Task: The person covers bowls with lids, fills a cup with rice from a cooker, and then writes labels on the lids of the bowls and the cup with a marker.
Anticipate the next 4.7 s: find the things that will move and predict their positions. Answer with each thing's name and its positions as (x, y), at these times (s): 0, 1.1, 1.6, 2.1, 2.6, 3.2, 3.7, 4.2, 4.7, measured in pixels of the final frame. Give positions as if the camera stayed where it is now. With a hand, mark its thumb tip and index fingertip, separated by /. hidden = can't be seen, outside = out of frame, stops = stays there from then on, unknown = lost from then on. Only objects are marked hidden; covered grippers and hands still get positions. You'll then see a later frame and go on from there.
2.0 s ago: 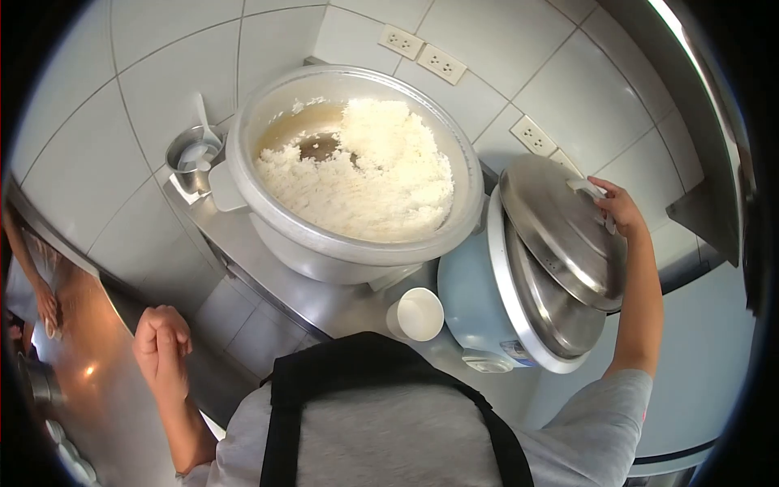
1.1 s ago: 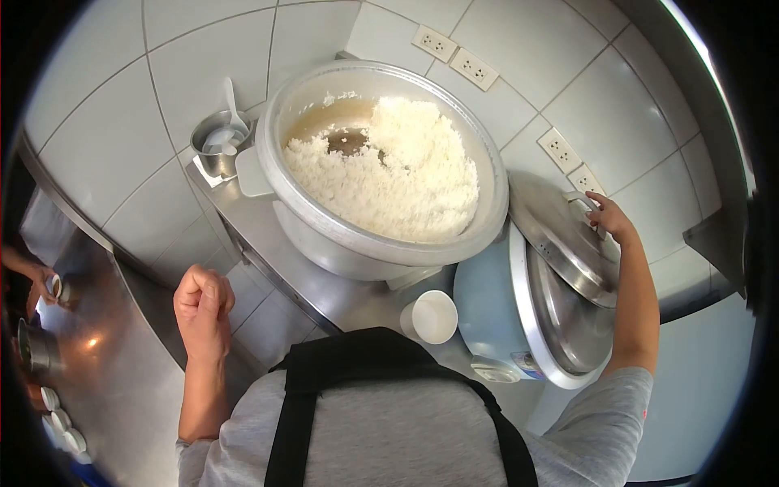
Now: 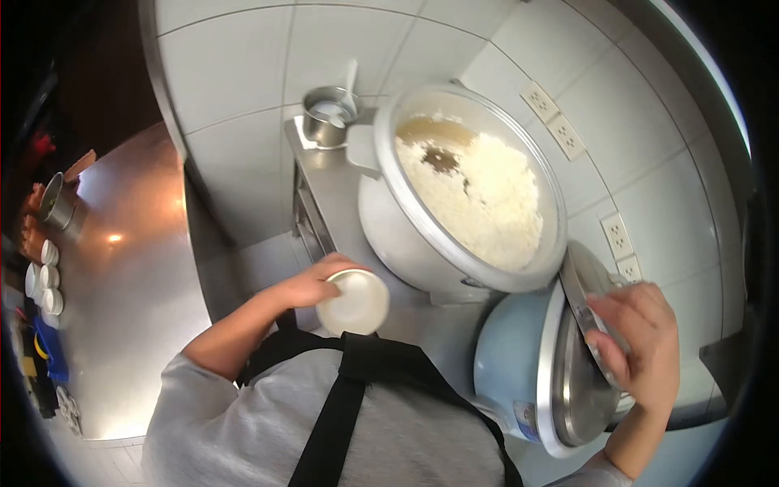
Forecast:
white paper cup: (353, 303) (196, 147) (378, 7) (453, 62) (446, 73) (444, 74) (443, 74) (433, 79) (440, 82)
white plastic rice paddle: (329, 116) (335, 84) (531, 135) hidden hidden (499, 218) (481, 214) (521, 191) (515, 195)
left hand: (337, 298)/(369, 275) (179, 204)/(204, 180) (335, 31)/(360, 35) (452, 76)/(432, 64) (455, 80)/(428, 65) (451, 77)/(420, 59) (452, 78)/(420, 58) (440, 96)/(413, 69) (447, 99)/(413, 65)
right hand: (588, 334)/(597, 301) (342, 76)/(344, 78) (546, 115)/(547, 117) (557, 167)/(550, 159) (543, 190)/(538, 189) (517, 215)/(519, 214) (504, 200)/(506, 195) (537, 198)/(536, 201) (525, 203)/(527, 206)

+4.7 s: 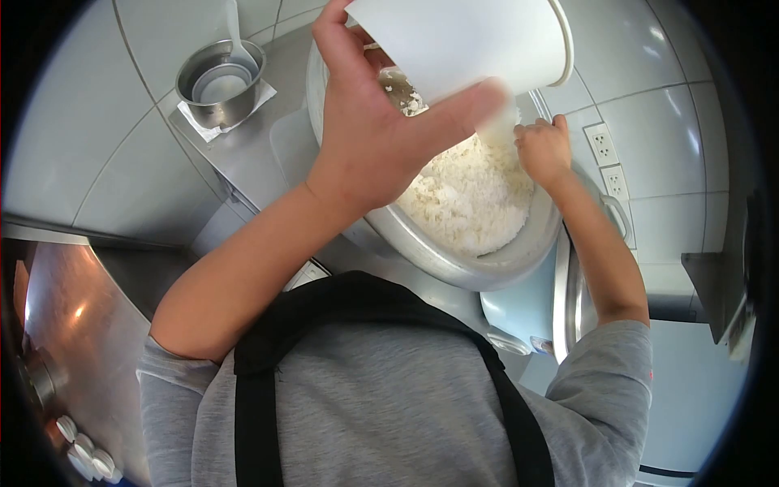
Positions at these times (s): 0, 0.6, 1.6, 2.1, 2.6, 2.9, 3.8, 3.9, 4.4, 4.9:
white paper cup: (463, 43) (467, 50) (462, 38) (504, 75) (473, 48) (437, 17) (449, 12) (449, 14) (489, 65) (445, 27)
white plastic rice paddle: (502, 124) (461, 186) (543, 154) (560, 106) (577, 43) (477, 110) (442, 208) (458, 210) (587, 78) (617, 47)
left hand: (490, 92)/outside (486, 100)/outside outside/(444, 15) (472, 40)/(519, 67) outside/(477, 34) outside outside outside (447, 2)/(491, 40) outside/(469, 15)
right hand: (521, 141)/(522, 143) (486, 195)/(483, 192) (569, 173)/(551, 157) (637, 98)/(638, 76) (603, 85)/(598, 78) (509, 121)/(495, 112) (462, 209)/(454, 197) (476, 215)/(465, 203) (606, 117)/(604, 92) (638, 102)/(635, 62)

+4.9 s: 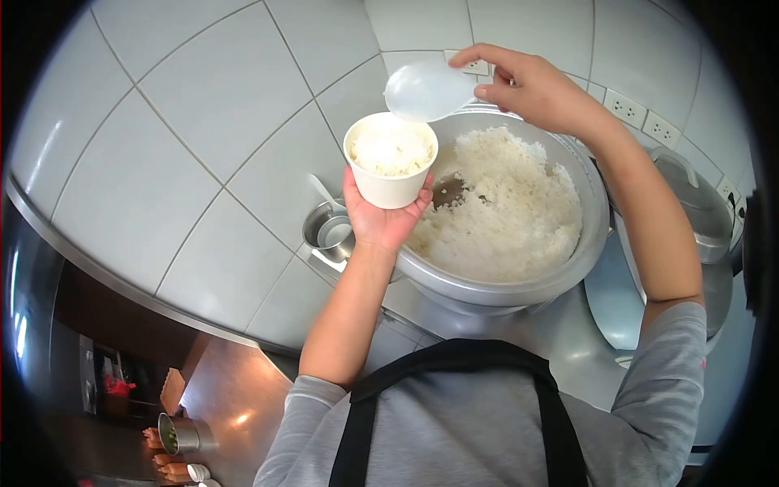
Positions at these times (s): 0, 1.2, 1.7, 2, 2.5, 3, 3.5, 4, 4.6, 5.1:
steel rice cooker lid: (691, 205) (691, 205) (691, 205) (691, 205) (691, 205) (691, 205) (691, 205) (691, 205) (676, 200) (491, 172)
white paper cup: (391, 159) (365, 157) (373, 157) (376, 157) (397, 153) (375, 155) (275, 235) (261, 348) (273, 294) (298, 298)
white plastic rice paddle: (436, 90) (434, 200) (481, 220) (514, 235) (414, 112) (392, 122) (288, 134) (330, 222) (338, 233) (338, 233)
left hand: (355, 164)/(398, 142) (330, 164)/(373, 140) (328, 164)/(375, 142) (330, 163)/(377, 143) (358, 157)/(405, 141) (336, 162)/(382, 140) (235, 259)/(258, 225) (242, 355)/(254, 327) (253, 303)/(269, 271) (259, 317)/(279, 285)
right hand: (482, 96)/(459, 76) (459, 193)/(454, 193) (500, 250)/(501, 247) (534, 224)/(533, 220) (470, 112)/(455, 99) (443, 116)/(427, 116) (309, 123)/(290, 125) (302, 196)/(305, 190) (696, 167)/(689, 147) (512, 105)/(504, 87)

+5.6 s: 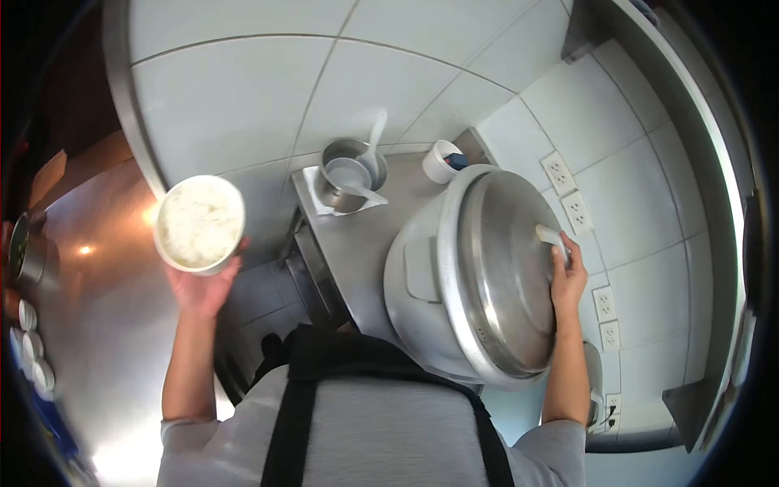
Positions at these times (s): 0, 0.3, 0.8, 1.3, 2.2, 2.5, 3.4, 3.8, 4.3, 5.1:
steel rice cooker lid: (511, 273) (527, 304) stops
white paper cup: (200, 224) (272, 249) (283, 454) outside (91, 455) stops
left hand: (167, 241)/(206, 206) (225, 266)/(284, 244) outside/(280, 465) outside unknown
right hand: (556, 249)/(561, 236) (560, 265)/(569, 245) (323, 479)/(326, 472) outside unknown

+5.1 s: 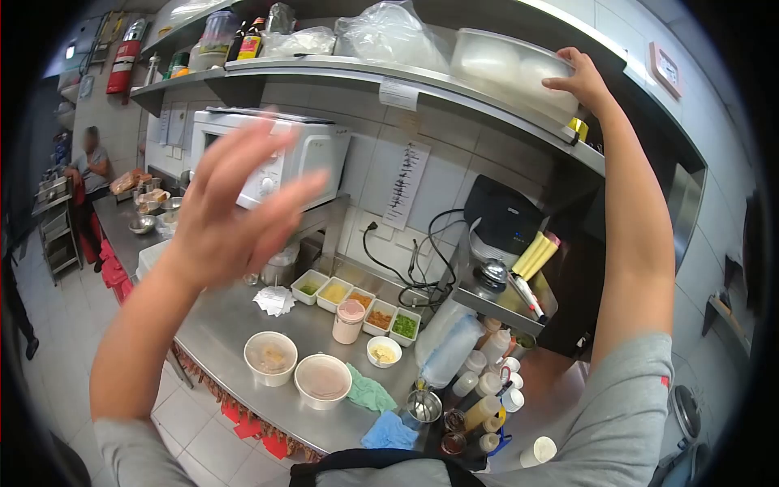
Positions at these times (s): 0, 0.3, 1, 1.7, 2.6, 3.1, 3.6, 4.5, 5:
translucent plastic bin: (514, 75) (536, 79) (546, 98) (550, 100) (563, 104) (557, 98) hidden hidden hidden
clear round plastic lid: hidden hidden hidden (532, 42) (555, 45) (548, 27) (642, 300) (550, 447) (540, 450)
left hand: (282, 206)/(316, 178) (490, 50)/(496, 17) (506, 57)/(499, 37) (517, 62)/(518, 36) (538, 82)/(550, 54) (516, 112)/(565, 76) (513, 104)/(542, 84) (561, 460)/(568, 428) (550, 464)/(553, 435)
right hand: (548, 84)/(559, 55) (575, 93)/(584, 66) (528, 42)/(530, 35) (551, 56)/(539, 38) (567, 30)/(569, 32) (579, 30)/(579, 39) (654, 312)/(657, 313) (557, 441)/(556, 441) (550, 443)/(548, 444)

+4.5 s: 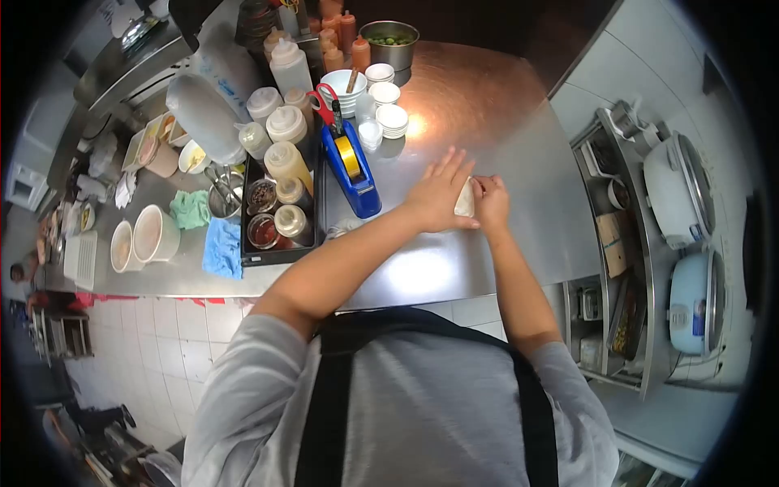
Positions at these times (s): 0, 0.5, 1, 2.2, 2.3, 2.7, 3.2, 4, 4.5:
white paper cup: (464, 201) (457, 202) (444, 199) (444, 199) (444, 199) (444, 199) (444, 199) (448, 217) (439, 206)
clear round plastic lid: (460, 192) (457, 195) (446, 194) (446, 194) (446, 194) (446, 194) (446, 194) (449, 215) (443, 200)
strip of clear tape: hidden hidden hidden (365, 208) (367, 199) (448, 192) (441, 192) (453, 216) hidden
left hand: (472, 223)/(470, 160) (467, 225)/(464, 169) (398, 223)/(382, 200) (364, 202)/(359, 205) (367, 196)/(362, 201) (412, 185)/(394, 182) (407, 196)/(404, 190) (448, 232)/(413, 216) (410, 271)/(406, 259)
right hand: (474, 181)/(475, 180) (471, 181)/(471, 182) (431, 167)/(435, 157) (445, 308)/(439, 275) (471, 285)/(461, 256) (487, 199)/(485, 184) (471, 189)/(468, 192) (469, 205)/(459, 203) (455, 217)/(458, 171)

